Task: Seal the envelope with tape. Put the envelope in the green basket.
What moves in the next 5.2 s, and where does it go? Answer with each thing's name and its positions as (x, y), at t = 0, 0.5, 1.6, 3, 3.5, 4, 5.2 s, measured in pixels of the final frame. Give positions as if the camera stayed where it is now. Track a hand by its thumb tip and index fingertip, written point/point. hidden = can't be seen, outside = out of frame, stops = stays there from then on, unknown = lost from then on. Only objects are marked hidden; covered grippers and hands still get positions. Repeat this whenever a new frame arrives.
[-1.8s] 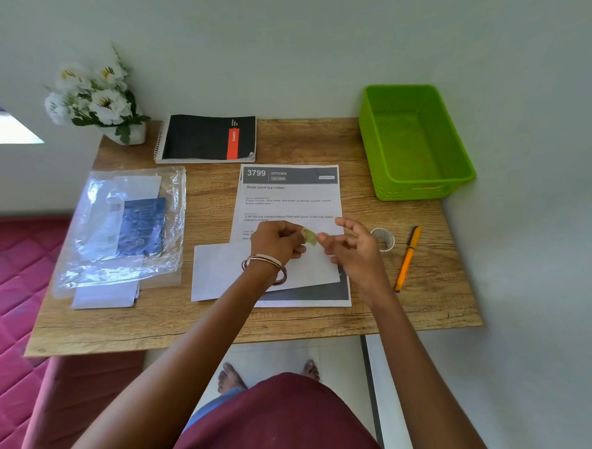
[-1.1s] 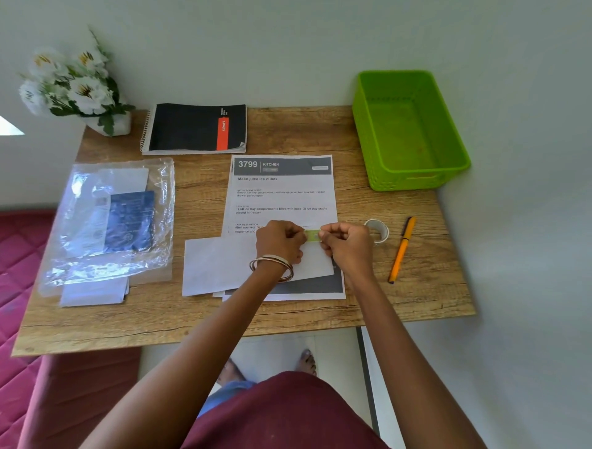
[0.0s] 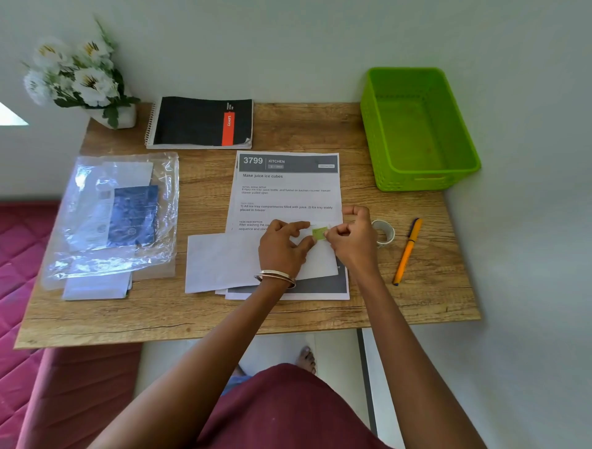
white envelope: (252, 259) (252, 260) (254, 260) (267, 262) (261, 264) (266, 253) (431, 136)
left hand: (313, 233)/(306, 220) (313, 233)/(306, 221) (314, 233)/(306, 222) (282, 234)/(276, 214) (250, 254)/(244, 225) (248, 211)/(247, 189) (332, 152)/(333, 146)
right hand: (327, 229)/(343, 211) (324, 229)/(341, 213) (318, 231)/(341, 207) (311, 230)/(349, 214) (306, 233)/(327, 220) (345, 223)/(349, 219) (455, 142)/(458, 146)

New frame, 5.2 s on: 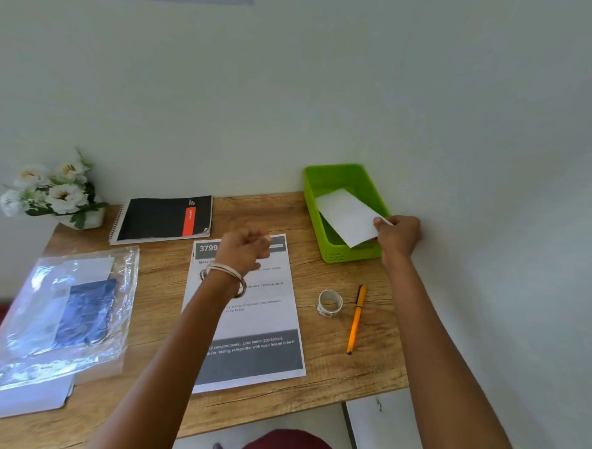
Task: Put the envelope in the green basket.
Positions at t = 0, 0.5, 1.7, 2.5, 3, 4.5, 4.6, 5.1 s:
printed paper sheet numbered 3799: (252, 310) (252, 310) (234, 307) (226, 325) (227, 320) (230, 289) stops
left hand: (269, 237)/(270, 232) (261, 247)/(264, 243) (197, 301)/(188, 285) (174, 279)/(186, 272) (177, 290)/(184, 271) (184, 294)/(192, 280) (182, 290)/(192, 280) (189, 294)/(190, 272)
right hand: (373, 219)/(377, 221) (368, 220)/(376, 227) (267, 272)/(268, 264) (275, 289)/(268, 282) (273, 287)/(274, 273) (263, 281)/(290, 258) (267, 282)/(301, 254) (272, 288)/(295, 252)

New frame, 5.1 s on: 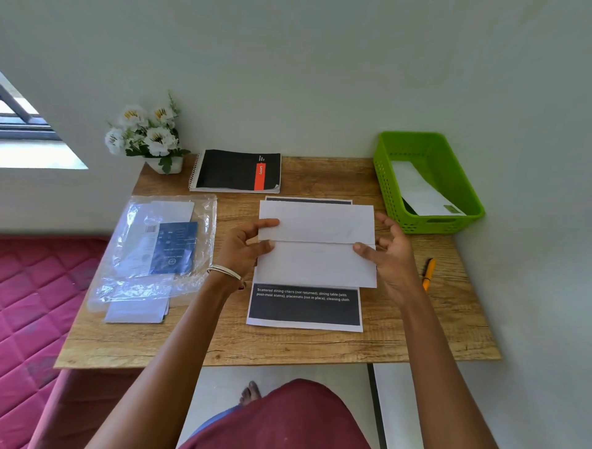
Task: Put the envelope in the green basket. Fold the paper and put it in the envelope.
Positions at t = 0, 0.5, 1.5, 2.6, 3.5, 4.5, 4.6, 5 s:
printed paper sheet numbered 3799: (316, 244) (320, 252) (285, 272) (300, 278) (275, 291) stops
white envelope with yellow flap strip: (139, 304) (139, 304) (139, 304) (139, 304) (139, 304) (118, 297) (99, 305) outside
left hand: (273, 242)/(276, 222) (267, 242)/(275, 236) (269, 274)/(271, 256) (279, 280)/(281, 252) (140, 315)/(99, 330) (96, 327)/(85, 318) (66, 332)/(61, 321) outside
right hand: (353, 247)/(375, 216) (362, 250)/(363, 237) (295, 280)/(292, 254) (319, 284)/(320, 254) (180, 297)/(175, 276) (164, 285)/(169, 281) stops

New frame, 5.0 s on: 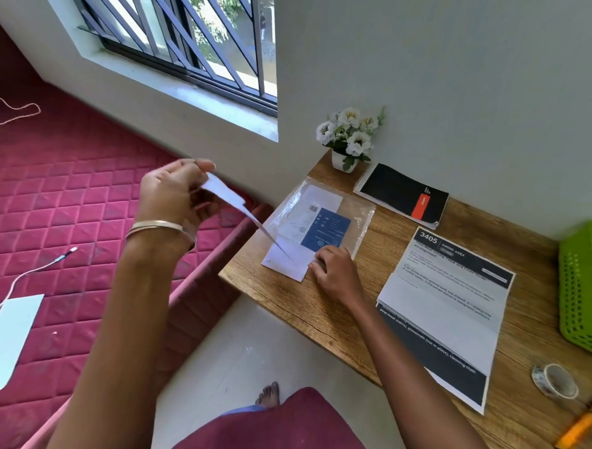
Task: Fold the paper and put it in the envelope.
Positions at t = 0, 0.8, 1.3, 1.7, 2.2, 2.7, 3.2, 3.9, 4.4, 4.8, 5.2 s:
white envelope with yellow flap strip: (244, 209) (420, 252) (476, 305) (464, 287) (472, 270) (484, 250) (476, 270) (452, 251) (438, 258) (434, 264) (437, 274)
left hand: (202, 179)/(213, 167) (349, 203)/(361, 200) (411, 270)/(397, 248) (385, 224)/(384, 235) (446, 237)/(457, 241) (457, 207)/(466, 216) (482, 201)/(453, 144) (434, 291)/(463, 202) (415, 295)/(454, 216) (407, 295)/(432, 228) (384, 287)/(404, 234)
right hand: (312, 260)/(315, 261) (490, 271)/(461, 270) (545, 341)/(537, 322) (522, 318)/(540, 309) (429, 292)/(510, 233) (450, 269)/(518, 206) (507, 227)/(511, 222) (524, 246)/(541, 228) (492, 271)/(494, 244) (494, 283)/(490, 266) (497, 296)/(496, 279)

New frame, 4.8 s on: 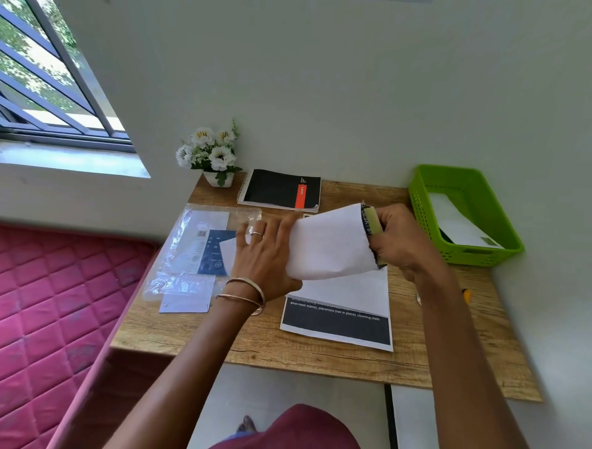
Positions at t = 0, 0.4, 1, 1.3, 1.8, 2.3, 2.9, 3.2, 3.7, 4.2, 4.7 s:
printed paper sheet numbered 3799: (339, 293) (339, 293) (339, 293) (339, 293) (339, 293) (339, 293) (341, 283) (353, 272) (421, 237) (411, 243) (400, 256)
white envelope with yellow flap strip: (305, 247) (315, 253) (318, 257) (307, 258) (302, 252) (273, 239) (274, 240) (272, 240) (271, 222) (273, 231) (278, 235)
left hand: (298, 282)/(295, 216) (281, 282)/(279, 229) (292, 288)/(287, 229) (315, 293)/(310, 223) (304, 276)/(301, 230) (276, 267)/(267, 218) (280, 269)/(268, 219) (280, 269)/(266, 219) (272, 254)/(261, 201) (273, 259)/(264, 207) (278, 262)/(273, 210)
right hand: (351, 244)/(343, 232) (362, 252)/(356, 239) (362, 255)/(350, 243) (347, 256)/(337, 240) (340, 247)/(340, 244) (351, 291)/(363, 260) (349, 295)/(362, 273) (366, 271)/(366, 260) (414, 257)/(417, 215) (408, 251)/(404, 216) (393, 259)/(386, 225)

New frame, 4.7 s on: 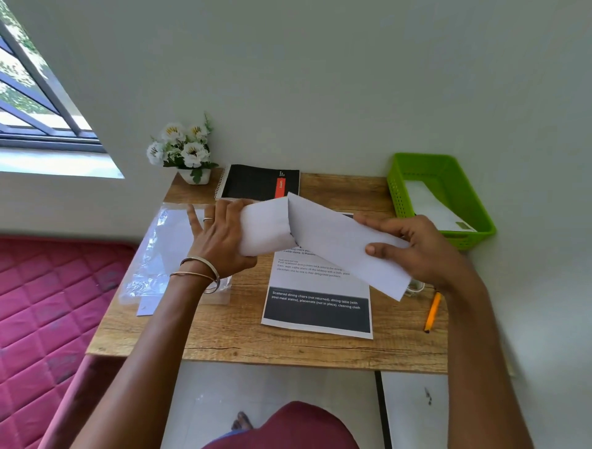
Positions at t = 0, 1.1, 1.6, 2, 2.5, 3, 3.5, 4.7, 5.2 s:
printed paper sheet numbered 3799: (344, 243) (335, 254) (324, 235) (330, 226) hidden hidden hidden hidden hidden
white envelope with yellow flap strip: (253, 230) (268, 252) (270, 247) (276, 248) (284, 243) (287, 241) (286, 282) (299, 203) (296, 221)
left hand: (255, 257)/(246, 205) (274, 277)/(269, 226) (278, 272)/(267, 223) (286, 274)/(272, 222) (295, 272)/(279, 218) (302, 270)/(278, 214) (296, 218)/(295, 209) (272, 189)/(278, 194) (263, 196)/(276, 193)
right hand: (365, 247)/(357, 214) (355, 238)/(346, 202) (373, 200)/(390, 196) (370, 201)/(395, 195) (326, 226)/(323, 222) (303, 233)/(319, 216) (341, 212)/(340, 201) (308, 227)/(313, 207) (331, 246)/(320, 258)

